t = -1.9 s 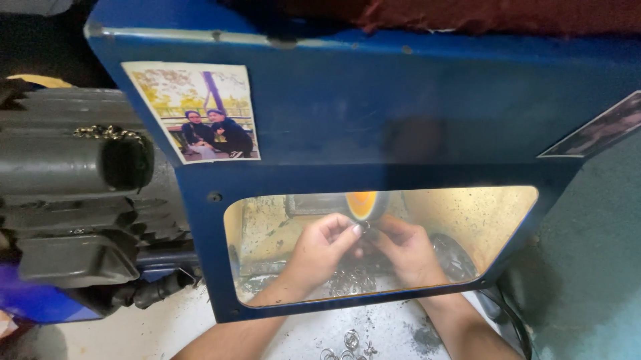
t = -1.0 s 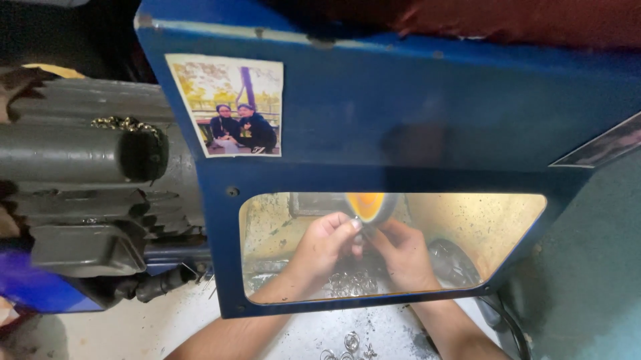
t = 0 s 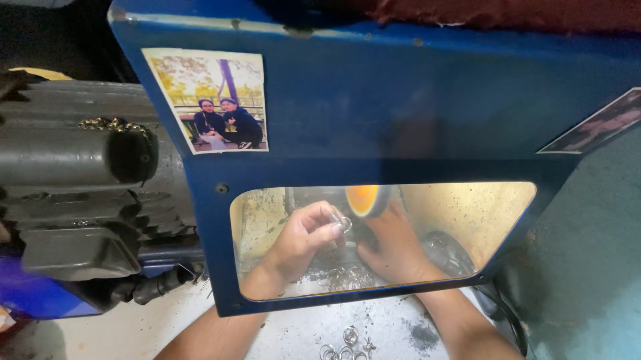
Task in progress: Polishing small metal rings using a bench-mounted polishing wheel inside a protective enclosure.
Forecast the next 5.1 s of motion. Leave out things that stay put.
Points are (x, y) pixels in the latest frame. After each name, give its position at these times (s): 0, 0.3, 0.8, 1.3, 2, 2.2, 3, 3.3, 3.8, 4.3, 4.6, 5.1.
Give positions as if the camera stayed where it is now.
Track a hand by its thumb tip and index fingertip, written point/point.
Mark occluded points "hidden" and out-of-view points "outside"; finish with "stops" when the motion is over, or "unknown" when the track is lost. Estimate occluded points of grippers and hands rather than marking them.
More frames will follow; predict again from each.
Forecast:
small silver metal ring: (344, 224) (334, 221) (329, 202) (326, 199) (335, 209) (332, 205) (344, 223) (350, 228) (352, 217) (356, 234) (357, 223) (352, 221)
left hand: (343, 227)/(339, 231) (335, 215)/(339, 224) (324, 202)/(329, 202) (324, 200)/(329, 197) (339, 215)/(334, 197) (335, 209)/(329, 194) (352, 232)/(348, 213) (354, 237)/(349, 222) (353, 219)/(353, 217) (360, 236)/(359, 228) (360, 227)/(355, 221) (357, 228)/(351, 226)
right hand: (357, 242)/(351, 210) (374, 240)/(351, 220) (353, 242)/(354, 220) (351, 231)/(355, 216) (345, 242)/(347, 226) (347, 234)/(348, 223) (352, 244)/(354, 227) (355, 234)/(352, 229) (356, 220)/(351, 234) (359, 244)/(354, 244) (361, 227)/(357, 232) (359, 226)/(344, 224)

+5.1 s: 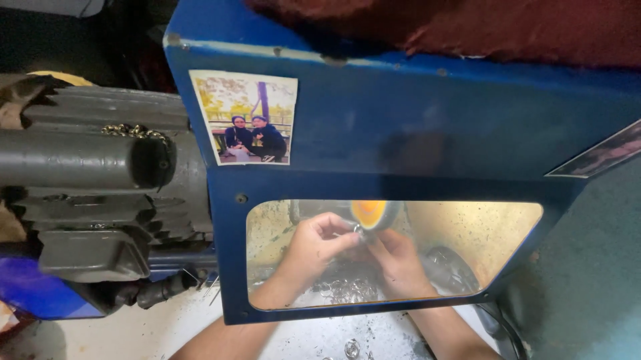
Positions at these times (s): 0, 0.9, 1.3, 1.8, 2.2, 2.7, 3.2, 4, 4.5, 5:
small silver metal ring: (359, 230) (359, 229) (366, 240) (360, 229) (367, 245) (359, 229) (364, 241) (357, 227) (366, 246) (366, 238)
left hand: (364, 237)/(358, 234) (365, 236)/(360, 227) (368, 244)/(364, 245) (364, 234)/(363, 233) (364, 246)/(362, 238) (362, 232)/(365, 229) (363, 242)/(361, 240) (359, 231)/(363, 240) (364, 255)/(359, 253) (362, 241)/(360, 248)
right hand: (366, 235)/(351, 232) (364, 230)/(356, 227) (369, 242)/(370, 238) (363, 232)/(359, 232) (367, 245)/(369, 237) (362, 235)/(359, 228) (367, 245)/(365, 236) (363, 234)/(361, 225) (367, 253)/(365, 247) (367, 242)/(362, 229)

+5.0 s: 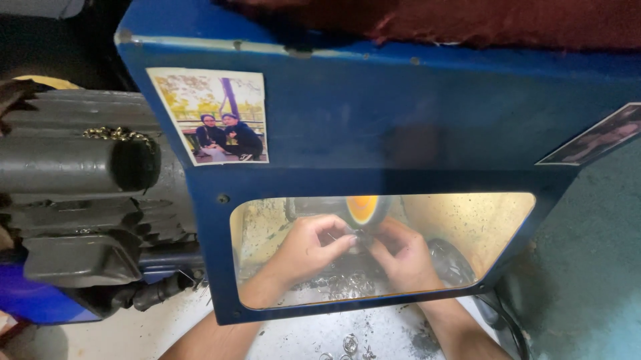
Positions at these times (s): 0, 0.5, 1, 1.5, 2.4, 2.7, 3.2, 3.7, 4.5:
small silver metal ring: (360, 234) (350, 223) (352, 223) (352, 224) (355, 250) (357, 251) (357, 248) (358, 231) (357, 243)
left hand: (355, 237)/(354, 244) (356, 229)/(353, 232) (356, 227)/(353, 233) (355, 226)/(351, 239) (358, 262)/(350, 260) (358, 263)/(348, 262) (358, 254)/(353, 258) (361, 234)/(367, 237) (353, 246)/(352, 249)
right hand: (361, 237)/(356, 224) (354, 229)/(349, 229) (357, 227)/(352, 231) (358, 227)/(349, 228) (363, 257)/(360, 244) (361, 260)/(366, 255) (358, 259)/(359, 243) (361, 235)/(359, 239) (363, 242)/(357, 235)

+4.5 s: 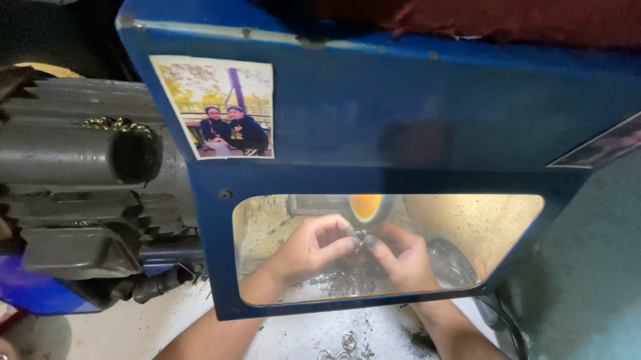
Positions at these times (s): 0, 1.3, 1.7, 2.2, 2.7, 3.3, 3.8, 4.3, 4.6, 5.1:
small silver metal ring: (361, 239) (370, 230) (370, 232) (375, 236) (374, 234) (370, 230) (376, 244) (374, 238) (378, 237) (373, 232)
left hand: (357, 242)/(356, 245) (370, 240)/(364, 235) (368, 232)/(360, 236) (373, 246)/(372, 234) (371, 245)/(368, 238) (367, 239)/(368, 232) (377, 255)/(370, 243) (373, 249)/(369, 242) (371, 249)/(371, 242) (368, 241)/(368, 232)
right hand: (367, 239)/(360, 232) (372, 239)/(370, 230) (367, 232)/(369, 226) (375, 245)/(375, 235) (375, 242)/(378, 236) (373, 235)/(372, 229) (387, 259)/(377, 249) (375, 254)/(380, 243) (375, 249)/(379, 243) (374, 240)/(376, 232)

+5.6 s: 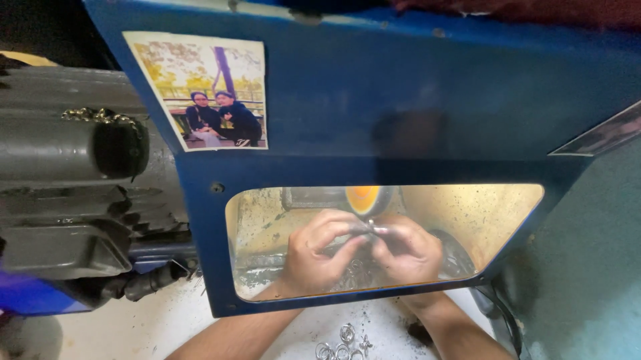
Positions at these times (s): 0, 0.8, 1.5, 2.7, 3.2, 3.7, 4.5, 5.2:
small silver metal ring: (371, 227) (366, 226) (374, 228) (353, 218) (364, 230) (363, 225) (369, 241) (364, 240)
left hand: (366, 235)/(365, 230) (361, 229)/(345, 231) (368, 238)/(349, 236) (347, 218)/(352, 217) (357, 236)/(353, 225) (363, 228)/(354, 227) (366, 249)/(358, 226) (361, 246)/(360, 243)
right hand: (371, 239)/(375, 230) (367, 230)/(370, 221) (374, 238)/(379, 232) (352, 221)/(350, 217) (366, 235)/(365, 233) (363, 223)/(364, 215) (373, 247)/(373, 246) (365, 248)/(367, 242)

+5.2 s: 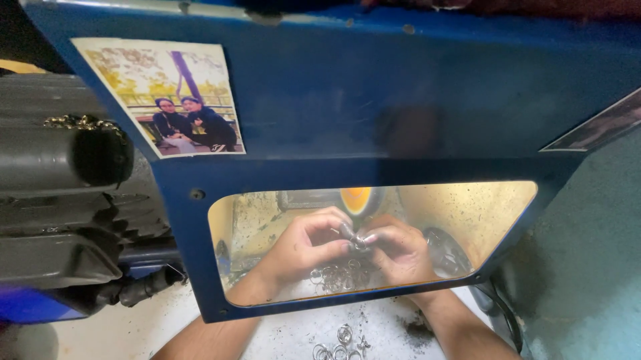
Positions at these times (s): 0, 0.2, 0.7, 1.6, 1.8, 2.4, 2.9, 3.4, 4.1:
small silver metal ring: (359, 240) (359, 239) (359, 227) (359, 224) (363, 228) (362, 228) (352, 227) (353, 224) (357, 224)
left hand: (355, 247)/(355, 243) (356, 247)/(357, 247) (355, 235)/(353, 230) (353, 228)/(356, 222) (358, 238)/(357, 233) (358, 236)/(358, 234) (351, 229)/(351, 235) (347, 223)/(350, 223) (347, 225)/(350, 226)
right hand: (360, 248)/(362, 242) (357, 250)/(361, 239) (363, 233)/(362, 226) (362, 229)/(367, 215) (367, 239)/(369, 230) (363, 238)/(366, 230) (353, 238)/(357, 229) (352, 225)/(355, 219) (356, 228)/(362, 219)

